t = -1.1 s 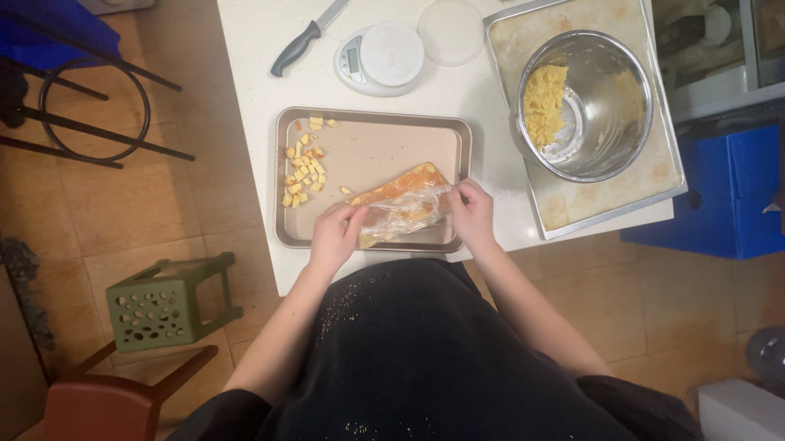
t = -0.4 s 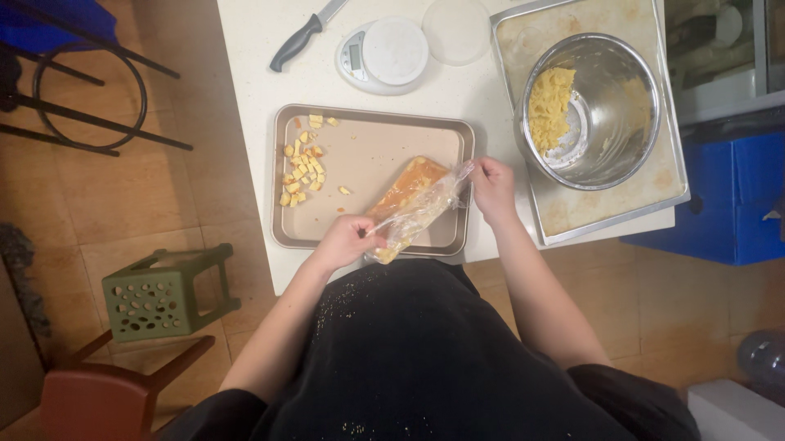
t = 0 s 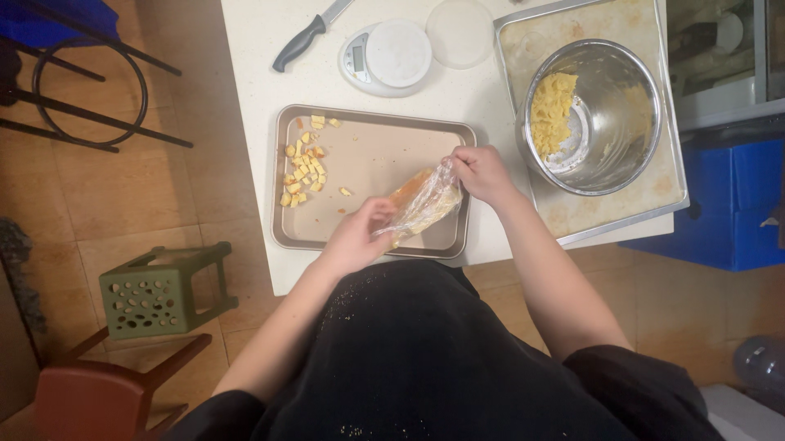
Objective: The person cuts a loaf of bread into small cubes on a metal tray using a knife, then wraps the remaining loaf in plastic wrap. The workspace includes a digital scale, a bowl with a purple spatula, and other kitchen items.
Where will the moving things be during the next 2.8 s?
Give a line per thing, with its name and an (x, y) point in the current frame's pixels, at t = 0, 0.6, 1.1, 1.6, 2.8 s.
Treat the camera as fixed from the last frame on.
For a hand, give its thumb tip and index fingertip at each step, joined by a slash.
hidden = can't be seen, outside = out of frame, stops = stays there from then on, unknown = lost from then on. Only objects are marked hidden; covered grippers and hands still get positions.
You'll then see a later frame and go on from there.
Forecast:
golden bread loaf: (417, 206) (412, 219) (413, 217) (418, 224) (424, 209)
clear plastic wrap: (422, 203) (414, 213) (411, 211) (421, 226) (421, 198)
left hand: (393, 234)/(390, 213) (387, 184)/(390, 191) (379, 183)/(383, 189) (430, 193)/(435, 169) (430, 142)/(424, 146)
right hand: (449, 160)/(450, 168) (455, 210)/(457, 205) (472, 188)/(473, 188) (458, 220)/(457, 215) (477, 176)/(474, 181)

